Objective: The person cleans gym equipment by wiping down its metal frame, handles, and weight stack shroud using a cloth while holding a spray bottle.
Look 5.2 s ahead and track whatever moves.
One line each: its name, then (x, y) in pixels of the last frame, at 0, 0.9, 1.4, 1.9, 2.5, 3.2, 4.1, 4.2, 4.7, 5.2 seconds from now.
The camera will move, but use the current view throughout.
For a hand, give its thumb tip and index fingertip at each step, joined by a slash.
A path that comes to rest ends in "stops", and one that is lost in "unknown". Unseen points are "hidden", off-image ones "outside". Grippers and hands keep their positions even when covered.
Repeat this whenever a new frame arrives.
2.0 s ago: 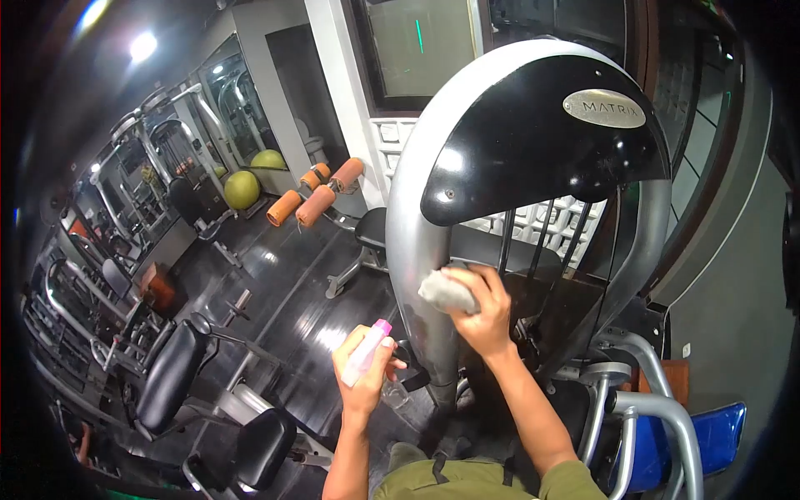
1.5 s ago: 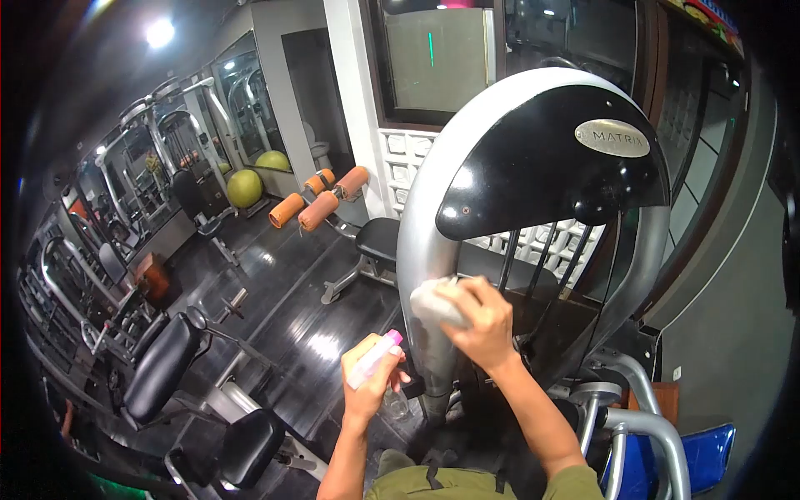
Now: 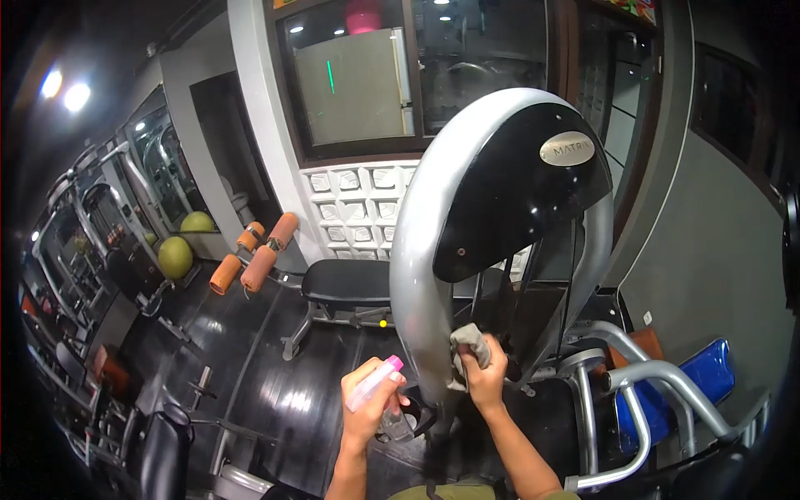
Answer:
clear spray bottle with pink nozzle: (388, 405) (417, 385) (406, 384) (369, 373) (352, 334) (342, 341) (384, 339) (391, 337) (417, 339) (437, 301)
gray cleaning cloth: (469, 346) (463, 335) (438, 350) (427, 341) (457, 245) (410, 289) (458, 281) (486, 247) (508, 243) (544, 245)
left hand: (397, 374)/(400, 381) (411, 352)/(415, 356) (400, 345)/(405, 349) (368, 338)/(376, 344) (363, 290)/(371, 303) (353, 304)/(369, 316) (409, 306)/(407, 311) (415, 310)/(409, 311) (436, 293)/(438, 305) (440, 243)/(450, 257)
right hand: (459, 346)/(465, 344) (452, 344)/(460, 329) (440, 361)/(434, 334) (432, 359)/(422, 325) (458, 264)/(454, 221) (429, 303)/(400, 275) (470, 289)/(456, 264) (492, 261)/(487, 233) (512, 255)/(513, 223) (538, 263)/(541, 228)

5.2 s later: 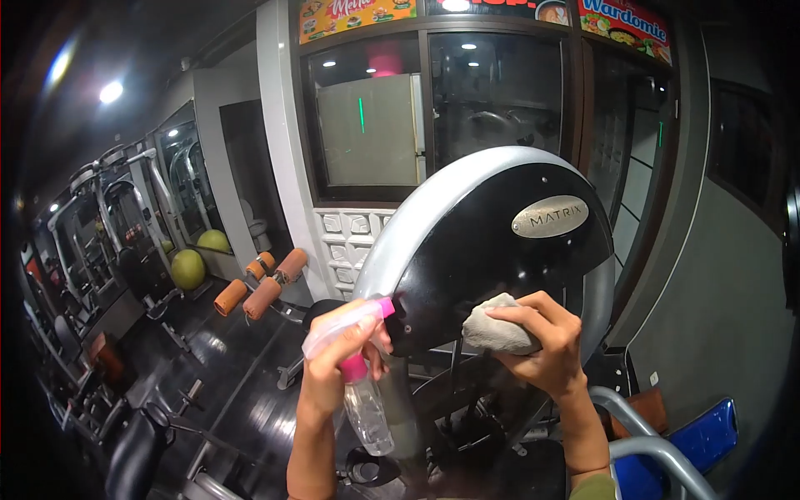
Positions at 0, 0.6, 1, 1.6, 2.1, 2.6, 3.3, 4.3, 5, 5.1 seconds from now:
clear spray bottle with pink nozzle: (358, 376) (360, 382) (349, 386) (336, 383) (332, 382) (336, 383) (352, 390) (449, 361) (437, 356) (436, 355)
gray cleaning cloth: (499, 327) (451, 273) (433, 251) (366, 268) (410, 250) (469, 270) (454, 342) (563, 296) (499, 295) (498, 299)
left hand: (364, 321)/(384, 334) (361, 324)/(385, 336) (330, 327)/(363, 344) (323, 324)/(356, 341) (327, 324)/(357, 344) (334, 325)/(363, 344) (361, 338)/(386, 353) (472, 302)/(475, 316) (444, 306)/(454, 321) (442, 305)/(453, 321)
right hand: (493, 344)/(494, 311) (451, 294)/(451, 262) (430, 259)/(438, 233) (366, 277)/(381, 253) (412, 262)/(414, 234) (462, 286)/(471, 254) (445, 355)/(453, 326) (545, 309)/(569, 272) (504, 307)/(505, 276) (513, 303)/(515, 271)

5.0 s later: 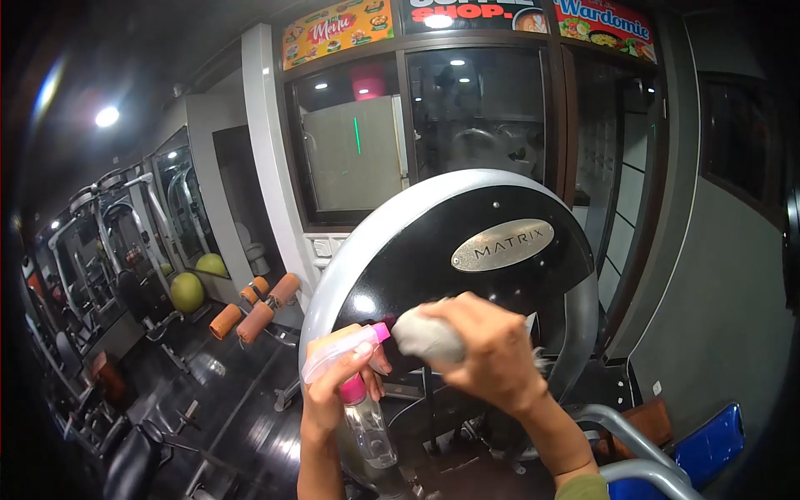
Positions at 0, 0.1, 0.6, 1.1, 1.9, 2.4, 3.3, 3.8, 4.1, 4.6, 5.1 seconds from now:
clear spray bottle with pink nozzle: (358, 395) (355, 394) (353, 398) (340, 400) (284, 354) (281, 356) (278, 353) (279, 288) (310, 274) (314, 316) (312, 313)
gray cleaning cloth: (429, 336) (428, 340) (460, 278) (460, 264) (383, 269) (387, 222) (398, 212) (471, 238) (487, 224) (450, 175) (445, 178)
left hand: (360, 349)/(380, 361) (358, 349)/(379, 361) (347, 344)/(373, 351) (338, 343)/(366, 353) (300, 286)/(324, 315) (287, 284)/(313, 316) (284, 282)/(310, 313) (307, 190)/(321, 230) (331, 176)/(344, 219) (332, 228)/(355, 260) (324, 232)/(350, 267)
right hand: (437, 347)/(433, 317) (446, 343)/(444, 311) (450, 292)/(466, 263) (447, 277)/(465, 256) (378, 283)/(390, 255) (385, 231)/(399, 207) (393, 227)/(396, 196) (466, 251)/(454, 210) (482, 239)/(473, 199) (447, 179)/(448, 167) (436, 187)/(445, 175)

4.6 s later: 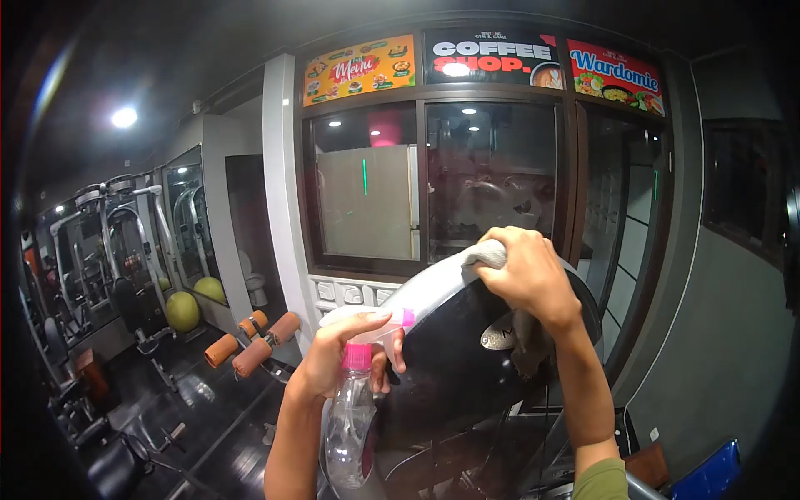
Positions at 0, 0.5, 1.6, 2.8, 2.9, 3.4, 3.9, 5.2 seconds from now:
clear spray bottle with pink nozzle: (354, 395) (349, 390) (359, 407) (424, 467) (431, 468) (456, 455) (504, 440) (485, 434)
gray cleaning cloth: (486, 257) (482, 260) (470, 360) (503, 406) (508, 412) (544, 393) (572, 404) (549, 355)
left hand: (377, 312)/(396, 342) (365, 311)/(388, 345) (385, 335)/(401, 362) (470, 416)/(461, 436) (473, 415)/(466, 434) (485, 408)/(480, 417) (540, 393)/(520, 407) (520, 404)/(512, 396)
right hand: (484, 262)/(484, 248) (474, 270)/(481, 257) (466, 374)/(479, 341) (503, 422)/(506, 391) (509, 422)/(510, 395) (534, 402)/(549, 378) (559, 409)/(573, 390) (538, 363)/(547, 343)

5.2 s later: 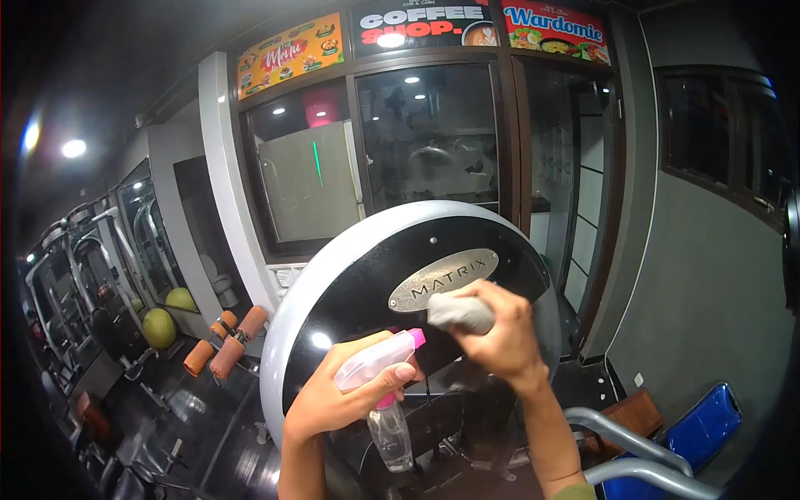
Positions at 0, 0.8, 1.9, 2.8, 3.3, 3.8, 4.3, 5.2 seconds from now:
clear spray bottle with pink nozzle: (386, 401) (381, 400) (324, 345) (307, 304) (330, 286) (360, 265) (358, 270) (363, 279)
gray cleaning cloth: (460, 312) (416, 291) (434, 227) (409, 193) (459, 211) (481, 237) (414, 197) (437, 220)
left hand: (415, 367)/(417, 359) (397, 352)/(411, 352) (321, 252)/(348, 297) (317, 216)/(342, 251) (347, 191)/(365, 239) (374, 170)/(386, 211) (372, 175)/(385, 219) (376, 185)/(392, 233)
right hand: (450, 321)/(455, 299) (412, 300)/(414, 275) (426, 239)/(434, 218) (404, 198)/(410, 193) (449, 210)/(451, 203) (469, 241)/(469, 222) (406, 204)/(408, 198) (430, 229)/(433, 213)

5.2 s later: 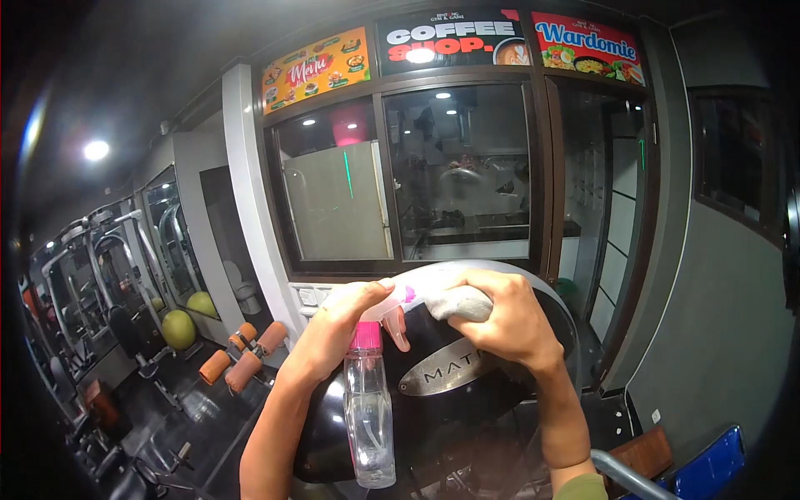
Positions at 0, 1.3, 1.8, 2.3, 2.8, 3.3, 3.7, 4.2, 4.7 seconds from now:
clear spray bottle with pink nozzle: (368, 381) (380, 404) (382, 461) (409, 486) (440, 493) (467, 491) (499, 474) (471, 467) (463, 471)
gray cleaning cloth: (459, 304) (470, 347) (484, 382) (492, 413) (530, 412) (551, 408) (556, 425) (517, 413) (543, 386)
left hand: (386, 276)/(404, 325) (411, 307)/(424, 344) (416, 381)/(420, 417) (444, 424)/(438, 445) (466, 442)/(456, 458) (501, 448)/(485, 460) (538, 433)/(506, 445) (495, 424)/(479, 435) (487, 425)/(476, 441)
right hand: (449, 314)/(454, 294) (467, 360)/(466, 331) (479, 391)/(478, 364) (483, 421)/(488, 397) (518, 416)/(529, 398) (540, 413)/(551, 394) (547, 430)/(555, 412) (513, 419)/(515, 400) (535, 391)/(542, 374)

